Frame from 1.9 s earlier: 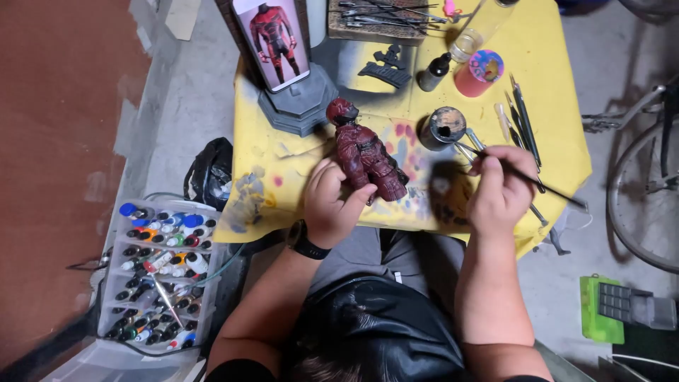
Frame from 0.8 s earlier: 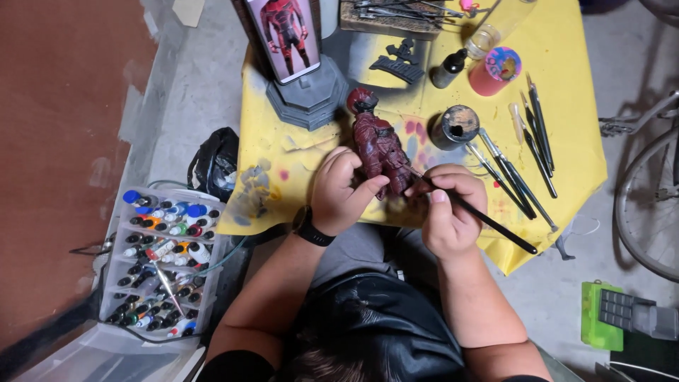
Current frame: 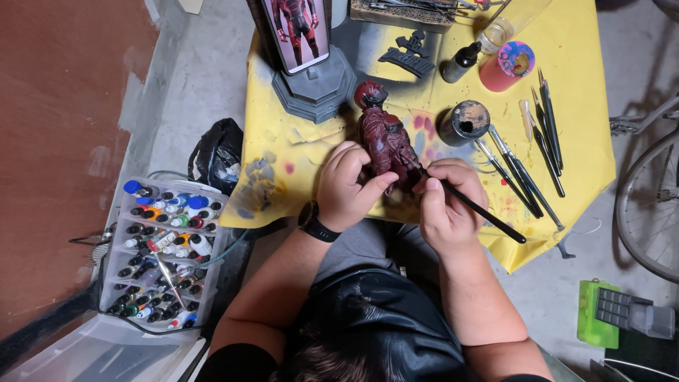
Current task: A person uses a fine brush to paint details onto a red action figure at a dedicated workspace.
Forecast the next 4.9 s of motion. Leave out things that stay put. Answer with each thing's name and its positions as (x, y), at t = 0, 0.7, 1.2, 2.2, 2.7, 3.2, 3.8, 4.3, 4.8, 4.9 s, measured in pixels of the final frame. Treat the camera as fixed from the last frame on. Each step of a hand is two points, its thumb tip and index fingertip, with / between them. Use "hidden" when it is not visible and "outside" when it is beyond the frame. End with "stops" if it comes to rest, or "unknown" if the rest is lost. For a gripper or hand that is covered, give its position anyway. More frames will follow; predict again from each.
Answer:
dark red action figure: (387, 139) (388, 139) (388, 139) (388, 138) (388, 137) (390, 162) (390, 173) stops
long black fine paintbrush: (467, 202) (467, 198) (464, 199) (513, 210) (530, 152) (529, 198) (492, 205) (478, 210) (473, 216) (473, 215)
left hand: (398, 173)/(368, 166) (399, 171)/(368, 168) (398, 172)/(369, 167) (396, 171)/(367, 168) (392, 170)/(364, 164) (387, 190)/(365, 175) (381, 200)/(359, 185) stops
right hand: (435, 176)/(431, 173) (439, 173)/(435, 169) (432, 174)/(428, 172) (469, 176)/(465, 175) (503, 138)/(500, 137) (487, 189)/(483, 184) (448, 199)/(445, 192) (436, 201)/(433, 196) (429, 203)/(425, 201) (428, 202)/(425, 198)

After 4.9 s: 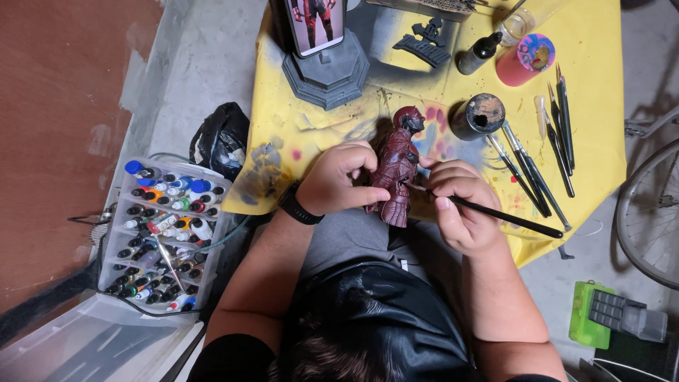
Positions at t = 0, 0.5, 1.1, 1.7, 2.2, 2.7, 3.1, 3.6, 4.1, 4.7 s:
long black fine paintbrush: (483, 210) (480, 211) (480, 208) (478, 211) (479, 210) (494, 207) (554, 150) (567, 169) (485, 227) (462, 239)
left hand: (387, 195)/(366, 178) (386, 194)/(365, 177) (388, 194)/(366, 180) (388, 195)/(366, 179) (388, 196)/(365, 180) (389, 195)/(365, 179) (386, 185)/(363, 169) stops
right hand: (438, 195)/(435, 191) (435, 196)/(431, 194) (436, 194)/(433, 192) (434, 197)/(430, 194) (436, 197)/(432, 197) (449, 196)/(442, 193) (524, 135)/(520, 135) (525, 146)/(523, 145) (441, 206)/(442, 200) (423, 210)/(426, 203)

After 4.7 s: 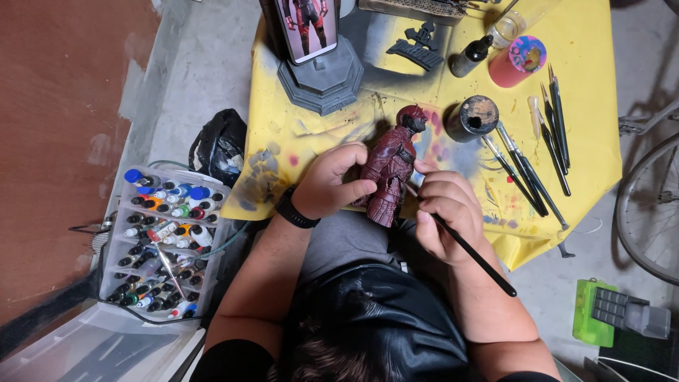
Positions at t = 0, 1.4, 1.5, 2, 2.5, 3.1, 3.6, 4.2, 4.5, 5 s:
long black fine paintbrush: (458, 240) (461, 235) (464, 235) (463, 234) (464, 234) (465, 234) (473, 230) (465, 230) (464, 231) (538, 219)
right hand: (420, 212)/(423, 204) (422, 210)/(421, 203) (423, 212)/(423, 202) (423, 209)/(423, 199) (424, 209)/(424, 201) (424, 210)/(423, 203) (430, 208)/(431, 201) (421, 206)/(422, 202) (418, 207)/(420, 202) (484, 189)/(484, 189)

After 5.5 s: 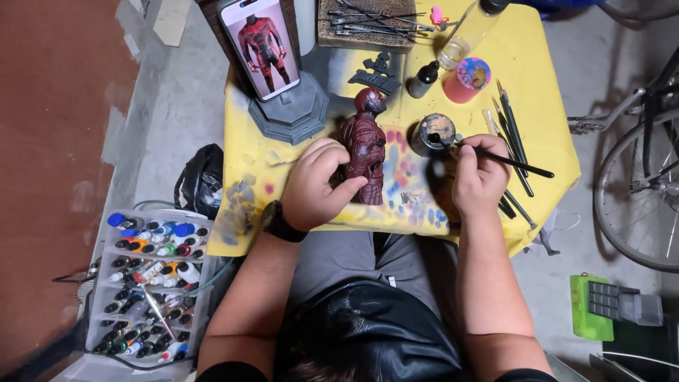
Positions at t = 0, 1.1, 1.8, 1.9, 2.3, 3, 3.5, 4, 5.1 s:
dark red action figure: (364, 146) (359, 139) (360, 139) (359, 139) (359, 139) (361, 141) (360, 141) (360, 141) (371, 168)
long black fine paintbrush: (496, 157) (444, 207) (443, 202) (444, 201) (444, 200) (432, 200) (432, 200) (431, 200) (441, 217)
left hand: (363, 175)/(345, 165) (357, 166)/(340, 157) (357, 167)/(339, 158) (357, 167)/(339, 157) (358, 167)/(340, 157) (358, 168)/(339, 159) (358, 167)/(339, 158) (358, 168)/(339, 158) (386, 194)/(366, 174)
right hand: (469, 146)/(466, 145) (412, 188)/(416, 185) (414, 182)/(417, 180) (415, 181)/(417, 180) (413, 180)/(416, 179) (400, 178)/(402, 178) (399, 178)/(401, 177) (397, 179)/(399, 178) (397, 205)/(444, 178)

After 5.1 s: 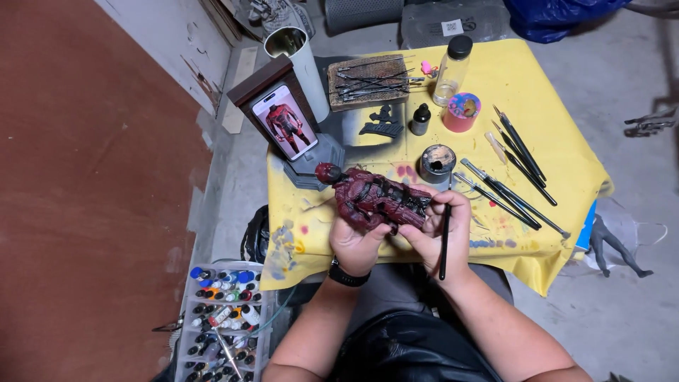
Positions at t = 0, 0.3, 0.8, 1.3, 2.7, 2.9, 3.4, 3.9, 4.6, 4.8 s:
dark red action figure: (376, 199) (391, 205) (407, 234) (414, 227) (373, 187) (374, 187) (381, 197) (383, 208) (391, 212) (389, 212)
long black fine paintbrush: (446, 233) (470, 222) (493, 217) (480, 193) (500, 164) (503, 165) (486, 221) (478, 240) (469, 239) (463, 239)
left hand: (392, 220)/(373, 204) (368, 256)/(375, 213) (360, 237)/(374, 202) (389, 250)/(402, 208) (372, 206)/(354, 175) (371, 205)/(354, 175) (380, 218)/(374, 185) (379, 231)/(380, 194) (383, 235)/(386, 200) (382, 232)/(387, 201)
right hand: (403, 228)/(442, 199) (423, 227)/(461, 191) (456, 247)/(469, 211) (450, 225)/(452, 190) (474, 166)/(467, 162) (475, 165)/(469, 162) (455, 215)/(455, 208) (439, 228)/(442, 223) (431, 226)/(434, 220) (425, 224)/(427, 218)

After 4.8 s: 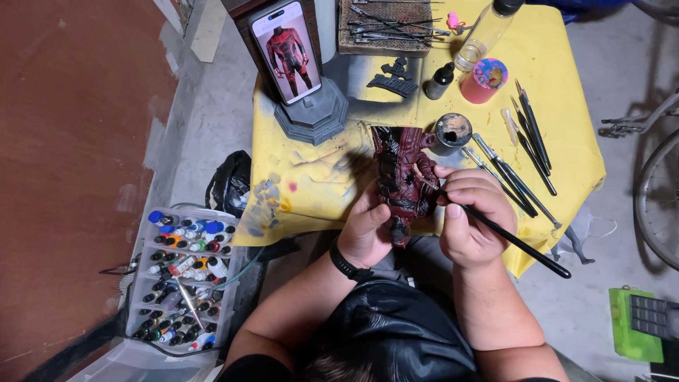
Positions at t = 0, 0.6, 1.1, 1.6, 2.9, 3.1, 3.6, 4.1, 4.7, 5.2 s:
long black fine paintbrush: (490, 225) (482, 225) (478, 224) (477, 224) (489, 220) (487, 219) (488, 218) (504, 215) stops
right hand: (450, 203)/(451, 196) (440, 201)/(441, 193) (438, 200)/(439, 192) (437, 199)/(438, 191) (447, 199)/(445, 194) (446, 196)/(445, 190) (444, 197)/(442, 192) (459, 195)/(455, 192) stops

